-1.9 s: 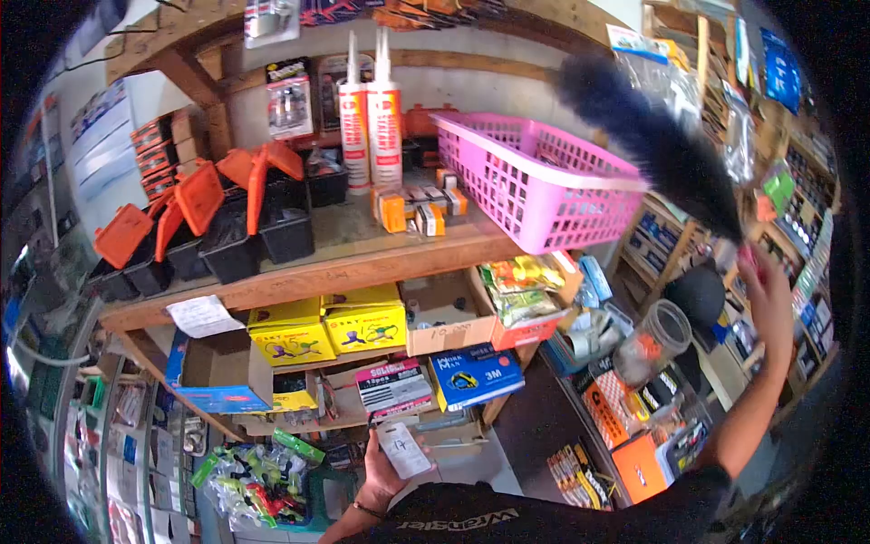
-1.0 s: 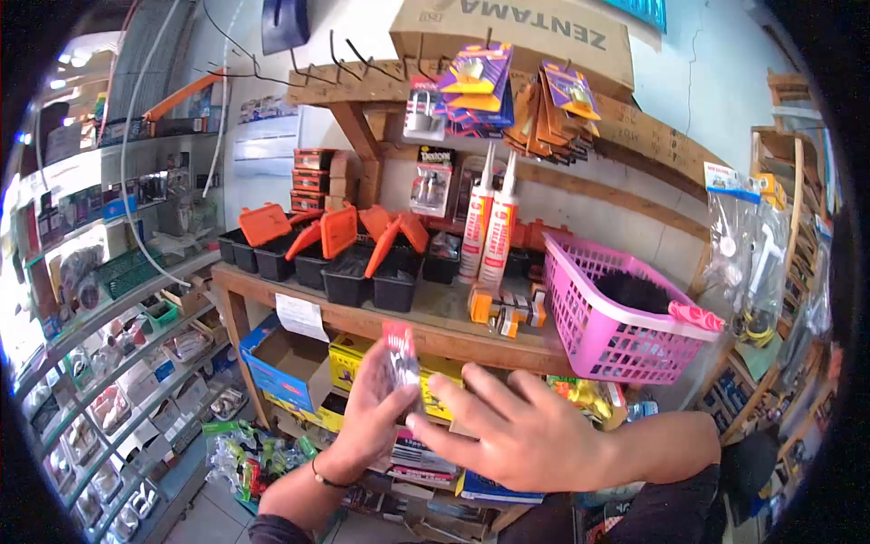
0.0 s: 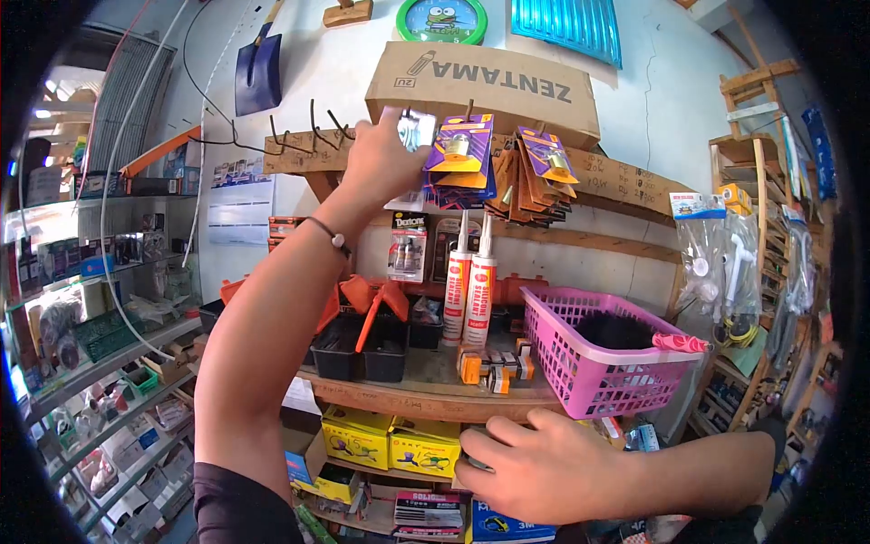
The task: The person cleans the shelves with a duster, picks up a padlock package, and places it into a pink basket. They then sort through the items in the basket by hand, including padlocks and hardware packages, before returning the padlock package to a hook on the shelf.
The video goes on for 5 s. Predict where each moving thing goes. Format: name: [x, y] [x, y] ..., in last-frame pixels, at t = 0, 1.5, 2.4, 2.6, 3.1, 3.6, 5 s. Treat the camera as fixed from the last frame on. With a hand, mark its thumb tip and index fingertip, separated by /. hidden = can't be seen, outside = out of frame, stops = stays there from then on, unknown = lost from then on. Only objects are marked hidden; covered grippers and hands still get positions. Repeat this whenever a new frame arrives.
black feather duster with pink handle: [625, 333] [625, 333] [651, 325] [616, 353] [614, 333] [616, 329] hidden
red HONA padlock package: [412, 136] [392, 161] hidden hidden hidden hidden [404, 192]
left hand: [425, 149]/[396, 113] [411, 193]/[396, 144] [636, 358]/[652, 307] [652, 352]/[653, 322] [617, 333]/[607, 329] [621, 340]/[609, 333] [553, 411]/[539, 383]
right hand: [490, 490]/[484, 473] [636, 310]/[634, 280] [681, 330]/[670, 336] [670, 340]/[659, 337] [633, 315]/[635, 311] [633, 322]/[631, 326] [590, 348]/[597, 355]

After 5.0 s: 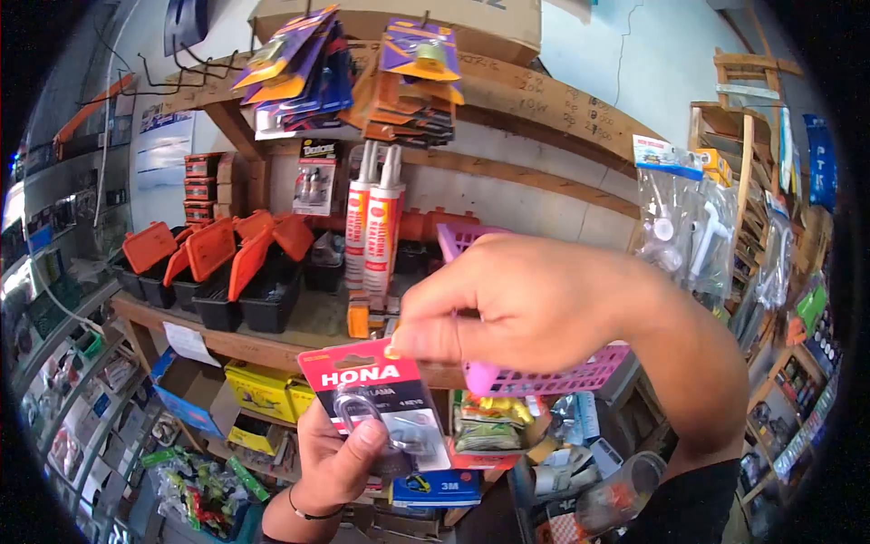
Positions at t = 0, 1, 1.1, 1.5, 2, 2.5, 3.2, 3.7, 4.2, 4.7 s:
black feather duster with pink handle: hidden [566, 263] [590, 274] [283, 506] outside [310, 525] [327, 520] [315, 524] [326, 524] [332, 531]
red HONA padlock package: [378, 408] [248, 508] [243, 509] [239, 508] [235, 507] [239, 513] [244, 521] [235, 526] [262, 541] outside
left hand: [372, 426]/[373, 374] [221, 496]/[261, 501] [214, 495]/[252, 497] [228, 499]/[265, 498] [204, 504]/[233, 486] [214, 506]/[248, 491] [221, 510]/[251, 498] [212, 518]/[236, 502] [239, 537]/[257, 512] outside/[283, 530]
right hand: [408, 357]/[450, 355] [616, 321]/[625, 299] [635, 397]/[646, 359] outside outside outside outside outside outside outside

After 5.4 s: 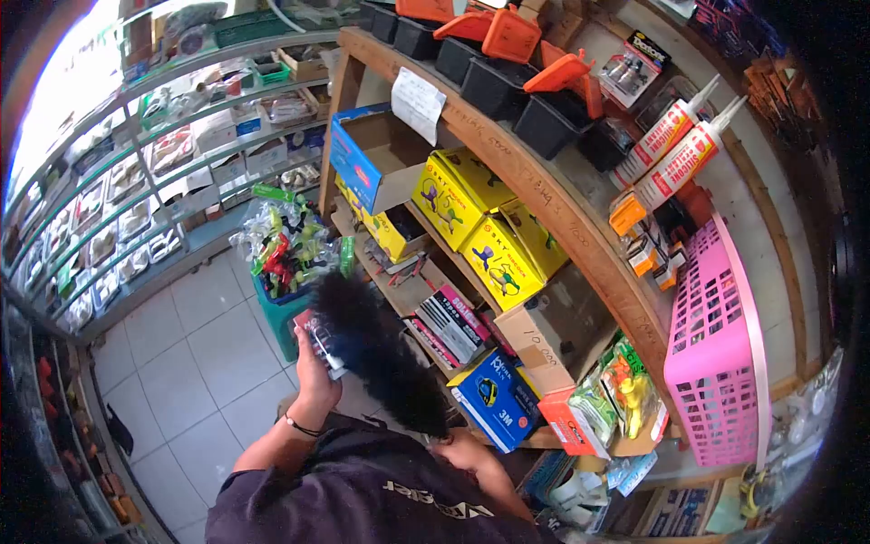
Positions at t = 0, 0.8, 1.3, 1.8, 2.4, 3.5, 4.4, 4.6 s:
black feather duster with pink handle: [385, 356] [391, 348] [367, 360] [367, 360] [385, 348] [396, 345] [398, 377] [428, 362]
red HONA padlock package: [321, 343] [324, 299] [305, 301] [308, 306] [312, 313] [318, 304] [351, 303] [358, 303]
left hand: [298, 323]/[325, 313] [297, 277]/[326, 279] [285, 276]/[320, 270] [316, 284]/[348, 278] [307, 281]/[338, 269] [308, 273]/[342, 261] [349, 283]/[390, 278] [356, 275]/[392, 270]
right hand: [425, 448]/[437, 449] [395, 433]/[407, 447] [390, 439]/[403, 444] [403, 445]/[406, 447] [400, 455]/[409, 460] [412, 453]/[425, 467] [430, 468]/[447, 481] [431, 463]/[439, 480]

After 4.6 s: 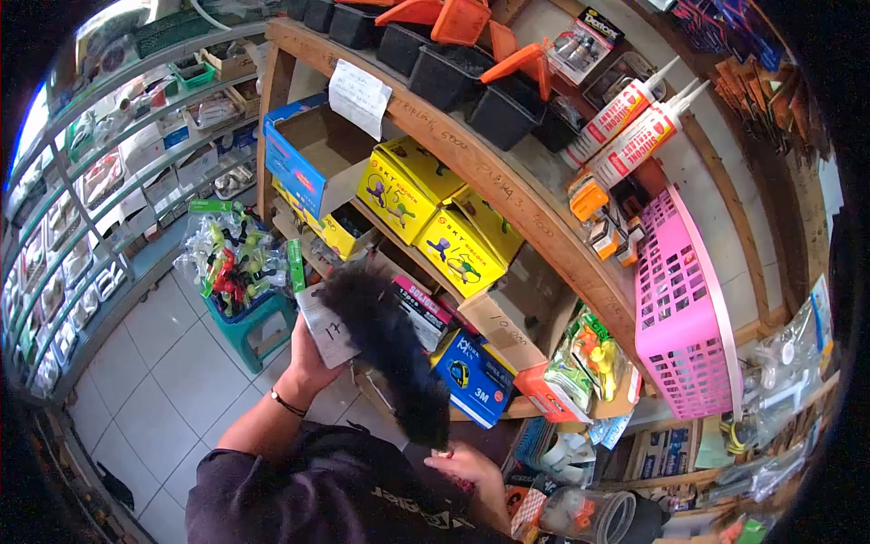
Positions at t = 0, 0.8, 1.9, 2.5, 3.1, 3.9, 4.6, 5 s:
black feather duster with pink handle: [397, 356] [432, 373] [713, 330] [721, 347] stops
red HONA padlock package: [326, 324] [394, 330] [409, 369] [688, 337] hidden hidden outside outside
left hand: [319, 295]/[354, 283] [396, 299]/[432, 298] [412, 353]/[424, 340] [695, 350]/[699, 285] outside [381, 16]/[412, 22] [322, 51]/[345, 64] [320, 67]/[346, 81]
right hand: [427, 458]/[437, 471] [439, 478]/[446, 487] [752, 377]/[756, 367] [651, 424]/[761, 353] unknown

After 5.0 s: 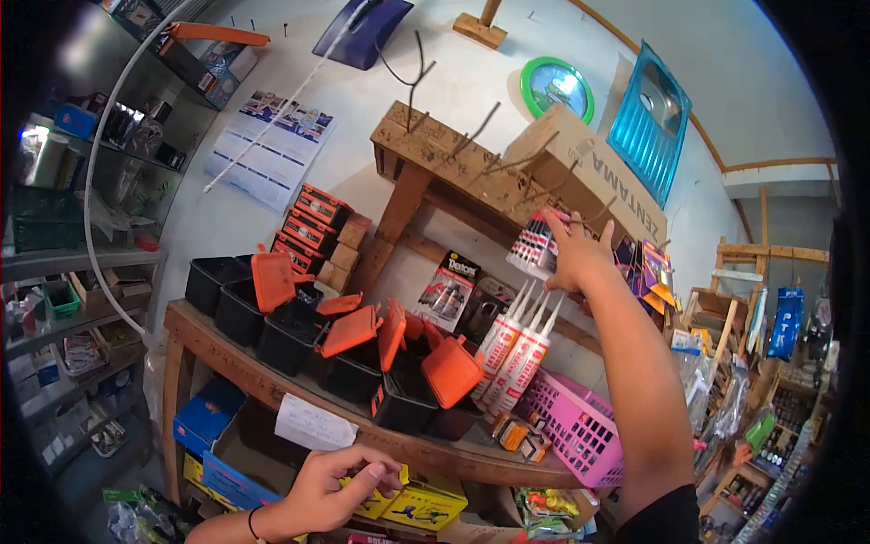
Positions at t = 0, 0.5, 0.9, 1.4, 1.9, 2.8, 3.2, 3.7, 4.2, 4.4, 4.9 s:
black feather duster with pink handle: [628, 431] [628, 431] [628, 431] [641, 433] [619, 420] [621, 397] stops
red HONA padlock package: [540, 245] [553, 256] stops
yellow and black padlock package: hidden hidden hidden [554, 411] [554, 411] [554, 411] [554, 411] [574, 411] [582, 394] [583, 410] [583, 410]
left hand: [378, 469]/[394, 469] [549, 476]/[538, 480] [648, 455]/[647, 455] [638, 431]/[628, 434] [644, 431]/[629, 436] [636, 441]/[630, 434] [630, 444]/[629, 436] [628, 450]/[624, 440] [629, 449]/[625, 440] [631, 446]/[625, 440] [636, 437]/[628, 438]
right hand: [548, 288]/[552, 215] [583, 513]/[587, 499] [686, 452]/[689, 442] [671, 435]/[668, 433] [647, 427]/[643, 424] [596, 419]/[586, 419] [609, 412]/[602, 412] [575, 404]/[571, 403] [553, 412]/[553, 407] [548, 409]/[550, 408] [562, 399]/[559, 399]

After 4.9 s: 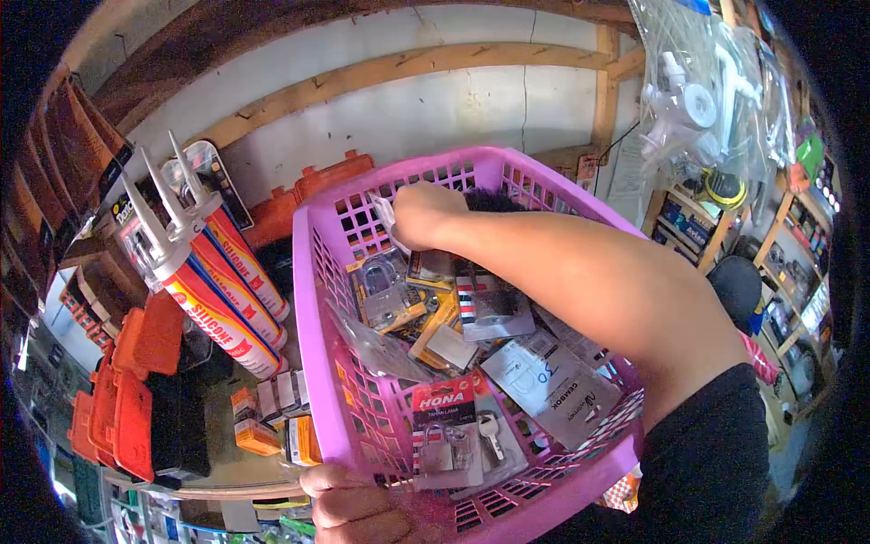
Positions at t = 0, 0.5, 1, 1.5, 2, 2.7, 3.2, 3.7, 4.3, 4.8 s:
black feather duster with pink handle: [500, 205] [500, 205] [500, 205] [500, 205] [500, 205] [565, 292] outside outside outside outside
red HONA padlock package: [389, 220] [386, 188] [175, 371] hidden outside hidden outside outside outside outside
left hand: outside/[428, 526] outside/[423, 526] outside/[286, 509] outside/[170, 491] outside unknown
right hand: [405, 226]/[412, 219] [379, 172]/[388, 175] [198, 344]/[233, 302] outside outside [679, 360]/[677, 327] outside outside outside outside

